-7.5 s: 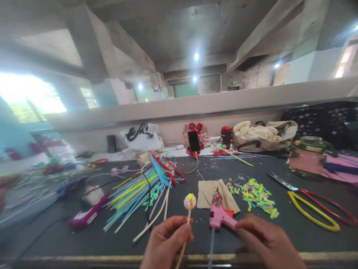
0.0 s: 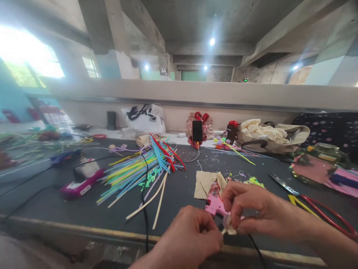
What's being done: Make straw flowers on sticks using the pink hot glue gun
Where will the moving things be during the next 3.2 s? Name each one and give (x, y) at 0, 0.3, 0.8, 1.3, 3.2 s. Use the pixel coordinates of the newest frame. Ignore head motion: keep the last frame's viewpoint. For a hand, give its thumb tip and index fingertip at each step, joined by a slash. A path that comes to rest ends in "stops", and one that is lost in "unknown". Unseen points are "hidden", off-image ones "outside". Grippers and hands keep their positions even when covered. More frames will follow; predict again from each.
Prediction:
cream-stemmed flower with pastel bud: (227, 227) (226, 227) (225, 228) (226, 228) (224, 220)
left hand: (213, 241)/(213, 250) (213, 243)/(215, 252) (215, 241)/(219, 256) (215, 239)/(220, 254) unknown
right hand: (236, 232)/(237, 234) (234, 230)/(232, 232) (234, 228)/(232, 231) (233, 227)/(231, 231) (228, 214)/(231, 214)

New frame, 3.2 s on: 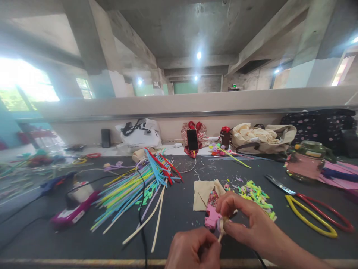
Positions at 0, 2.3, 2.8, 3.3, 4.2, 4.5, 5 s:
cream-stemmed flower with pastel bud: (220, 231) hidden (183, 206) (193, 182) (195, 183) (189, 191) (184, 200)
pink hot glue gun: (213, 214) (214, 214) (217, 212) (221, 210) hidden hidden hidden
right hand: (224, 224)/(227, 224) (223, 223)/(217, 213) unknown

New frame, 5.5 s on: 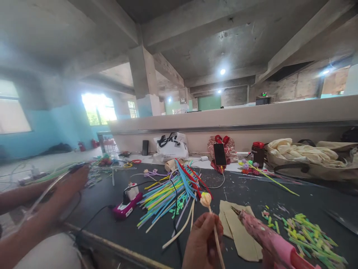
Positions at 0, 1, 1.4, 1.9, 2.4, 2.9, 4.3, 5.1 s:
cream-stemmed flower with pastel bud: (208, 205) (216, 210) (218, 213) (209, 208) (205, 205) (212, 209) (219, 216) (219, 218)
pink hot glue gun: (270, 241) (267, 245) (266, 246) (267, 246) (263, 243) (263, 244) (266, 251) (264, 250)
left hand: (212, 216)/(214, 221) (218, 219)/(222, 231) (219, 222)/(224, 233) (209, 215)/(212, 227) (200, 214)/(205, 223) (210, 218)/(214, 229) (221, 226)/(222, 235) (221, 225)/(223, 239)
right hand: (240, 223)/(234, 226) (233, 233)/(229, 233) (234, 226)/(230, 230) (232, 231)/(229, 232) (231, 229)/(226, 228) (229, 229)/(226, 228) (227, 229)/(227, 228) (229, 227)/(228, 228)

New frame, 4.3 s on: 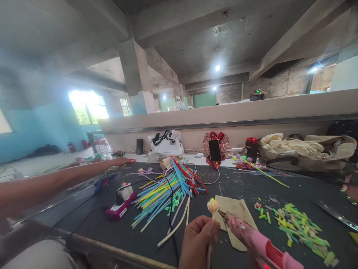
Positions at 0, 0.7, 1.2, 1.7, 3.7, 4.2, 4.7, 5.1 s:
cream-stemmed flower with pastel bud: (213, 211) (213, 213) (213, 213) (213, 213) hidden (220, 224) (226, 224) (223, 228)
pink hot glue gun: (257, 241) (256, 241) (252, 243) (253, 242) (242, 233) stops
small cream straw piece: hidden hidden hidden hidden hidden hidden (254, 257) (234, 249)
right hand: (220, 223)/(220, 222) (222, 221)/(221, 222) (221, 224)/(219, 227) (224, 216)/(225, 225) (337, 262)/(327, 263) unknown

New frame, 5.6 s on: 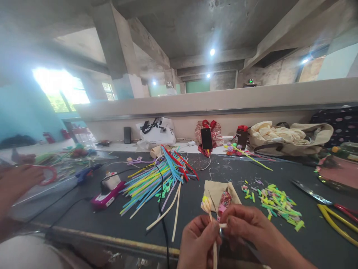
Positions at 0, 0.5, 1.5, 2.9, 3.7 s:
cream-stemmed flower with pastel bud: (209, 211) (210, 212) (212, 211) (223, 209) (223, 210)
small cream straw piece: (223, 226) (222, 231) (226, 220) (226, 208) (226, 207)
left hand: (215, 221)/(213, 233) (216, 225)/(216, 235) (213, 220)/(219, 238) (222, 214)/(224, 235) (221, 218)/(225, 233)
right hand: (226, 219)/(224, 230) (224, 229)/(224, 237) (232, 219)/(232, 228) (228, 203)/(230, 210) (229, 203)/(228, 208)

